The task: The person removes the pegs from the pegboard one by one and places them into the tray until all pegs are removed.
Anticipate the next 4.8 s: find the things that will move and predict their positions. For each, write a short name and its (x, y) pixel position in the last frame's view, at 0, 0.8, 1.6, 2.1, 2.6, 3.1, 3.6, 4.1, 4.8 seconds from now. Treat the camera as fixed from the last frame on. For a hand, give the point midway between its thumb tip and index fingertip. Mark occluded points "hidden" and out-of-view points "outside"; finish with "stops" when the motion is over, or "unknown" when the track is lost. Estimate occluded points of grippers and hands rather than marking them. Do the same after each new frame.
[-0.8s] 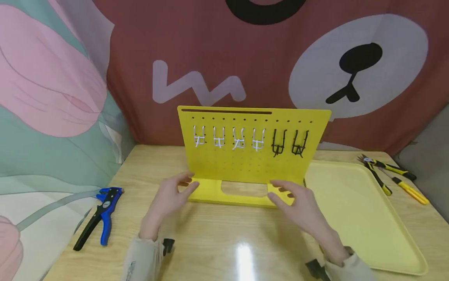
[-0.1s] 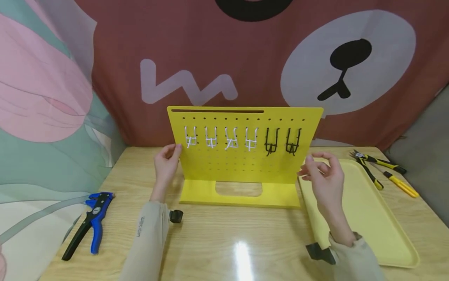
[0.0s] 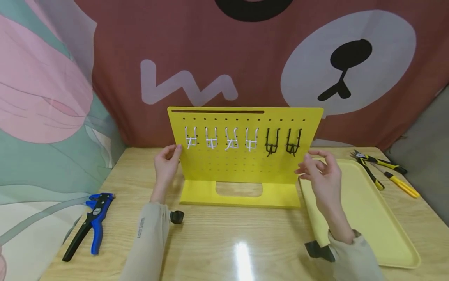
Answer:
black wire peg hook: (293, 143) (293, 141) (290, 146) (292, 164) (307, 179) (315, 177) (312, 176) stops
right hand: (309, 154) (296, 154) (296, 157) (306, 167) (325, 175) (328, 171) (324, 166) (326, 163) (322, 163)

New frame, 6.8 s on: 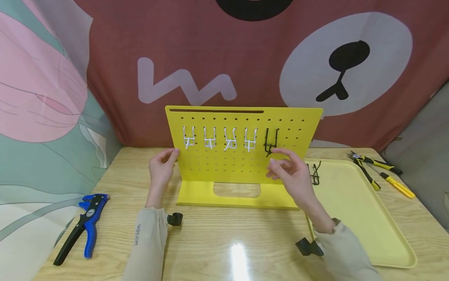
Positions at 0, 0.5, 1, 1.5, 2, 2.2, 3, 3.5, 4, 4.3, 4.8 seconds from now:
black wire peg hook: (270, 143) (271, 142) (271, 142) (269, 142) (269, 144) (270, 148) (275, 172) (289, 184) (308, 188) (327, 186) (343, 176)
right hand: (273, 157) (265, 156) (267, 156) (268, 156) (272, 157) (274, 158) (288, 172) (303, 180) (322, 185) (340, 180) (355, 170)

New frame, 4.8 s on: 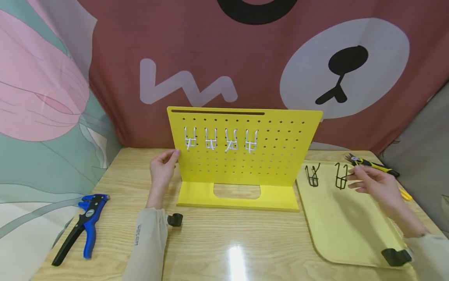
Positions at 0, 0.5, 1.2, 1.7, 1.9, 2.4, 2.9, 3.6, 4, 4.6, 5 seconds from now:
black wire peg hook: (342, 178) (337, 181) (329, 178) stops
right hand: (354, 172) (346, 171) (340, 166) (335, 168) (337, 163) (316, 164) (286, 180) (263, 160) (255, 153) (248, 152) (249, 151)

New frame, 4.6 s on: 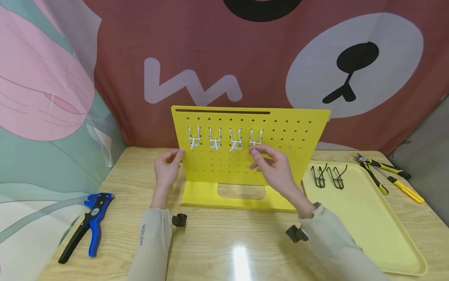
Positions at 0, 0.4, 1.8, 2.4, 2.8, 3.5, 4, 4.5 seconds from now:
white wire peg hook: (256, 141) (256, 141) (279, 158) (304, 173) (323, 177) (364, 180) (363, 188) (357, 189)
right hand: (253, 152) (254, 152) (283, 166) (316, 172) (334, 173) (376, 172) (374, 179) (367, 181)

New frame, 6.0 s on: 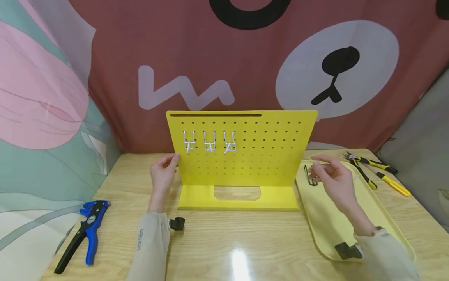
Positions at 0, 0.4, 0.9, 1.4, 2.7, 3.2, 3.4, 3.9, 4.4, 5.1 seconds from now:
white wire peg hook: (229, 144) (229, 144) (229, 144) (229, 144) (230, 142) (229, 144) (230, 148) (238, 165) (253, 177) (286, 190)
right hand: (314, 163) (291, 165) (269, 162) (245, 161) (225, 153) (229, 152) (229, 155) (244, 165) (261, 174) (293, 184)

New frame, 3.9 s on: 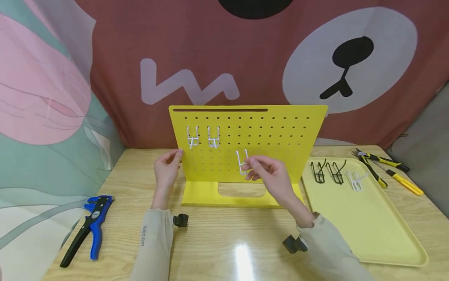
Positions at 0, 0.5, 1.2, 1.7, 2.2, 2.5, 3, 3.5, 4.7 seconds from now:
white wire peg hook: (243, 162) (258, 175) (292, 189) (318, 193) stops
right hand: (249, 162) (266, 172) (300, 182) (325, 184) (328, 188) (328, 189) (328, 178) (295, 186) (234, 169)

